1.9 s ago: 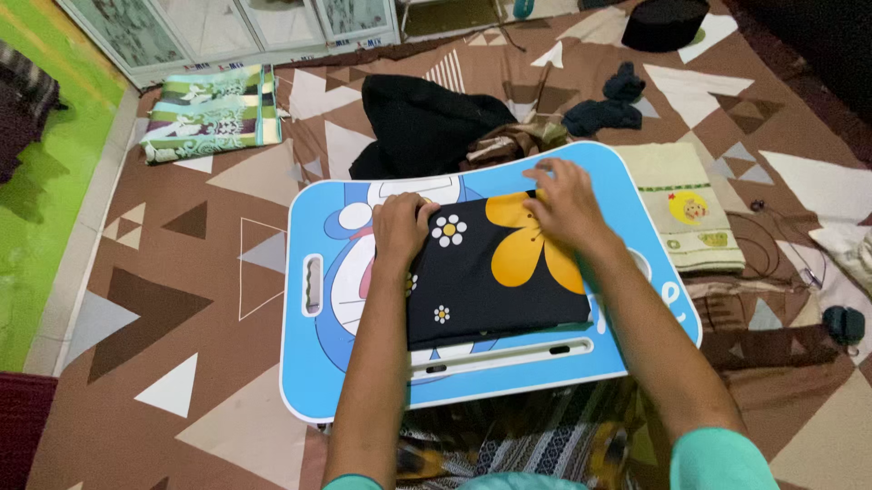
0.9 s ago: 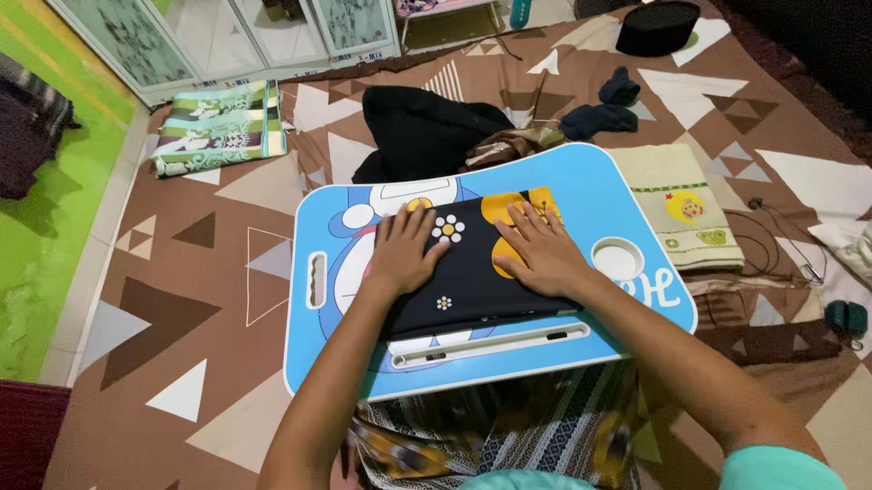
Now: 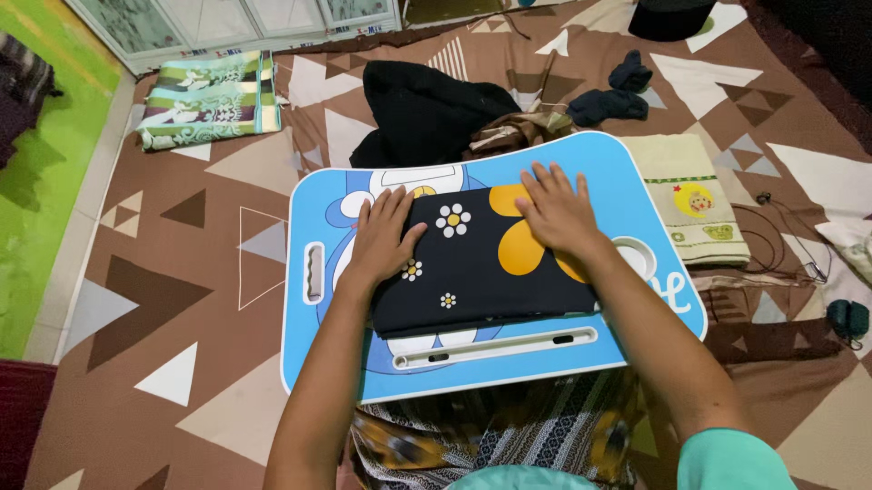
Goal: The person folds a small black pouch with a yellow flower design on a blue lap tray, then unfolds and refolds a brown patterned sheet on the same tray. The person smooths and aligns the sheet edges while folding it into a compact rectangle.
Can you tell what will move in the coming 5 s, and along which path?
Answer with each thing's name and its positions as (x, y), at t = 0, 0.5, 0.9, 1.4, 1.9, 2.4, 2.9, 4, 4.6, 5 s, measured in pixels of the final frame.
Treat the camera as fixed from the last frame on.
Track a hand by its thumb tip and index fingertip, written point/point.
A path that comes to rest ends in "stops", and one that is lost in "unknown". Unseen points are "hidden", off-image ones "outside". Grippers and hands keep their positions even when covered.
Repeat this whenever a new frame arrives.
black pouch with yellow flower design: (480, 261) (478, 266) (483, 258) (492, 252) (499, 254) (456, 270) (450, 272) (448, 275) (450, 251) (456, 234)
left hand: (424, 228)/(411, 195) (540, 327)/(525, 272) (598, 329)/(566, 272) (563, 311)/(572, 289) (514, 287)/(527, 274) (381, 305)/(409, 282) (424, 308)/(365, 271) (445, 294)/(407, 254) (454, 268)/(427, 227) (433, 216)/(418, 190)
right hand: (520, 203)/(525, 173) (538, 199)/(533, 171) (548, 195)/(554, 187) (570, 193)/(575, 181) (593, 180)/(556, 178) (532, 248)/(519, 234) (502, 231)/(502, 231) (480, 253)/(451, 222) (461, 238)/(466, 203) (488, 221)/(498, 186)

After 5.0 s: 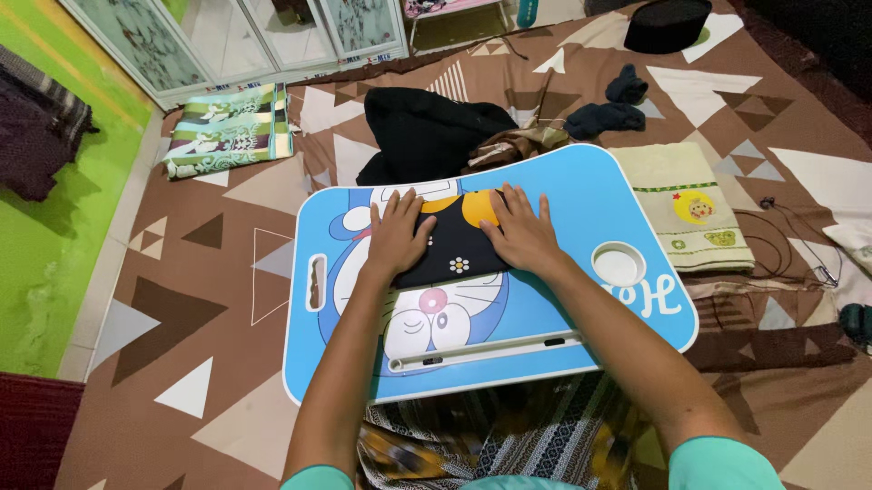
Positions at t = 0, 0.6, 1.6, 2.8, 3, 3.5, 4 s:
black pouch with yellow flower design: (455, 240) (460, 267) (466, 199) (479, 216) (478, 216) (470, 223) (472, 227)
left hand: (433, 222)/(418, 198) (424, 247)/(414, 234) (438, 250)/(438, 239) (432, 258)/(425, 242) (427, 261)/(422, 251) (438, 274)/(432, 263) (457, 299)/(446, 275)
right hand: (485, 226)/(495, 192) (495, 236)/(494, 192) (543, 234)/(527, 227) (547, 249)/(540, 245) (545, 258)/(541, 254) (548, 235)/(547, 227) (552, 233)/(551, 225)

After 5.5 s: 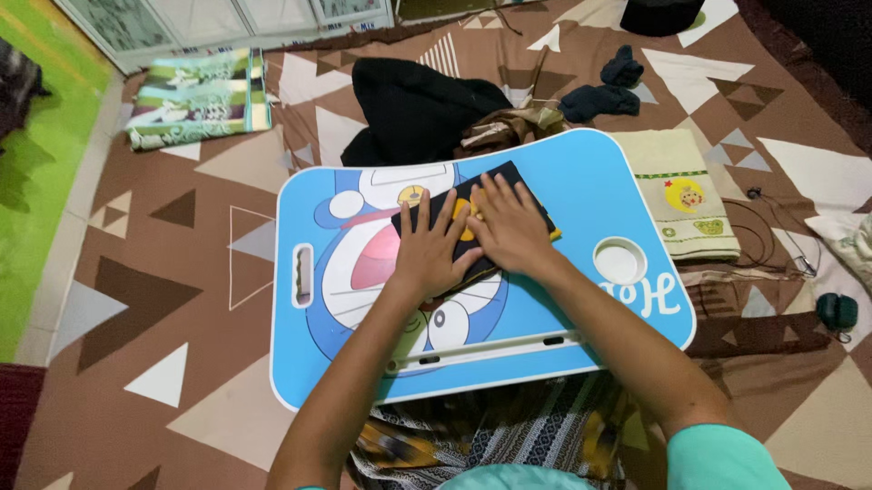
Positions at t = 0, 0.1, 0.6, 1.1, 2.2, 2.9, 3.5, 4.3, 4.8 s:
black pouch with yellow flower design: (471, 229) (473, 231) (477, 226) (470, 227) (466, 247) (492, 216) (484, 264) (504, 279) (545, 307)
left hand: (480, 254)/(466, 207) (483, 255)/(466, 209) (493, 272)/(461, 206) (496, 275)/(459, 209) (420, 230)/(415, 221) (415, 241)/(423, 237) (490, 281)/(483, 233) (509, 323)/(474, 262) (556, 388)/(525, 294)
right hand: (469, 221)/(476, 185) (480, 217)/(492, 181) (465, 230)/(443, 198) (473, 213)/(470, 180) (504, 234)/(525, 174) (562, 232)/(554, 220) (465, 260)/(461, 223) (538, 262)/(551, 221) (583, 302)/(602, 255)

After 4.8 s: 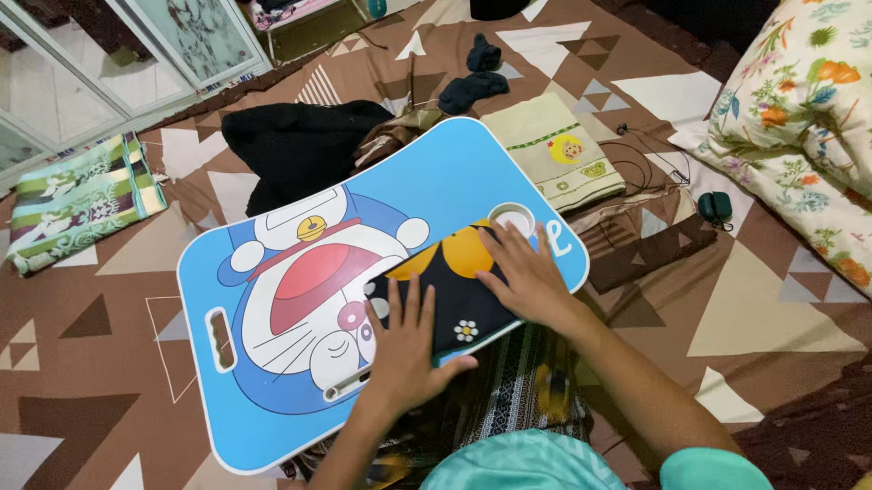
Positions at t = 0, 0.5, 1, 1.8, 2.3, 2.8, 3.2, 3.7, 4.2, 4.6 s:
black pouch with yellow flower design: (450, 293) (518, 280) (609, 280) (640, 239) stops
brown patterned sheet: (398, 135) (398, 135) (398, 135) (398, 135) (398, 135) (398, 135) (398, 135) (398, 135) (398, 135) (377, 136)
left hand: (476, 363)/(424, 288) (527, 350)/(499, 283) (644, 351)/(636, 283) (628, 296)/(627, 264) (622, 282)/(620, 256) (623, 288)/(614, 256) (623, 299)/(605, 259) (605, 364)/(626, 331) (372, 211)/(374, 160) (275, 217)/(252, 207)
right hand: (480, 276)/(483, 228) (581, 274)/(583, 255) (649, 309)/(637, 286) (672, 253)/(654, 243) (651, 234)/(683, 202) (630, 245)/(637, 216) (659, 231)/(671, 205) (640, 280)/(667, 263) (507, 120)/(530, 63) (374, 136)/(377, 94)

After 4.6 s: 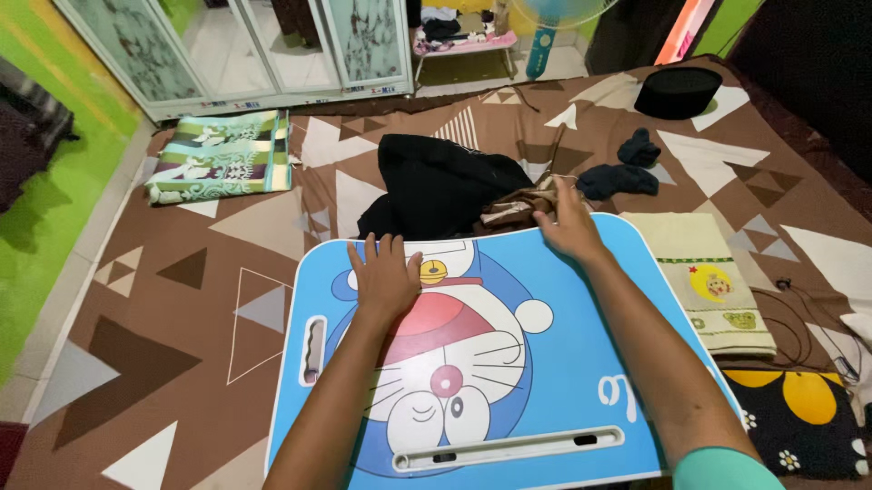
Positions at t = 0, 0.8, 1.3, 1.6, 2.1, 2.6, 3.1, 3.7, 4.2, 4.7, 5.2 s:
brown patterned sheet: (529, 204) (523, 213) (537, 211) (538, 220) (522, 235) (504, 268) (496, 316) (487, 350) stops
left hand: (416, 258)/(396, 239) (421, 258)/(403, 238) (431, 266)/(405, 242) (445, 286)/(428, 266) (463, 315)/(437, 264) (457, 336)/(447, 295) (433, 429)/(432, 388) outside outside/(295, 489) outside outside/(286, 489)
right hand: (537, 210)/(556, 171) (550, 193)/(554, 193) (562, 202)/(554, 197) (559, 225)/(549, 223) (535, 270)/(523, 266) (487, 314)/(477, 309) (458, 404)/(448, 377) (487, 461)/(491, 429) (496, 455)/(496, 431) stops

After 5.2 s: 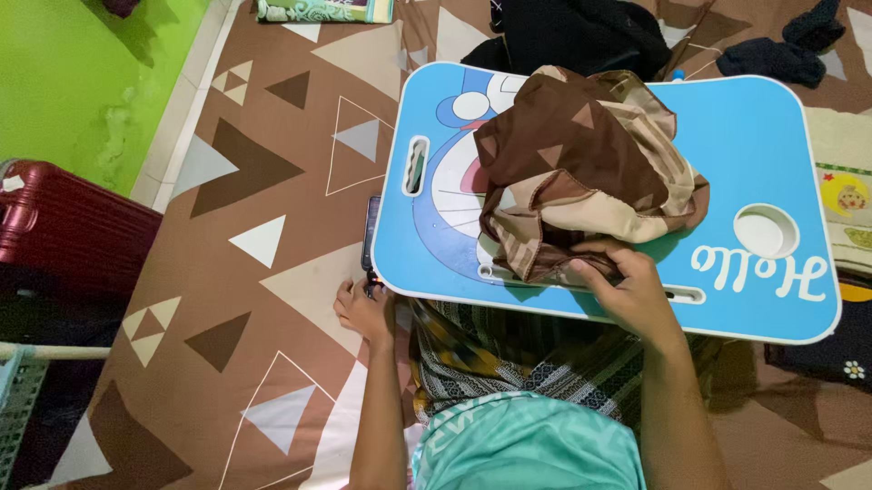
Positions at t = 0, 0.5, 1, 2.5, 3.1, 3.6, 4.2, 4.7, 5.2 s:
brown patterned sheet: (586, 174) (586, 171) (636, 162) (574, 147) (575, 151) (594, 156) (579, 166) (592, 125) (620, 115)
left hand: (381, 288)/(366, 280) (352, 262)/(328, 252) (599, 205)/(592, 136) (436, 56)/(452, 59) (434, 65)/(439, 53) (461, 80)/(442, 40) (423, 67)/(437, 66) (379, 74)/(384, 55) (461, 100)/(455, 42)
right hand: (576, 265)/(578, 250) (576, 266)/(578, 250) (584, 252)/(587, 236) (672, 114)/(685, 101) (721, 98)/(723, 106) (691, 115)/(695, 106) (685, 129)/(719, 92) (824, 116)/(830, 110) (757, 109)/(852, 74)

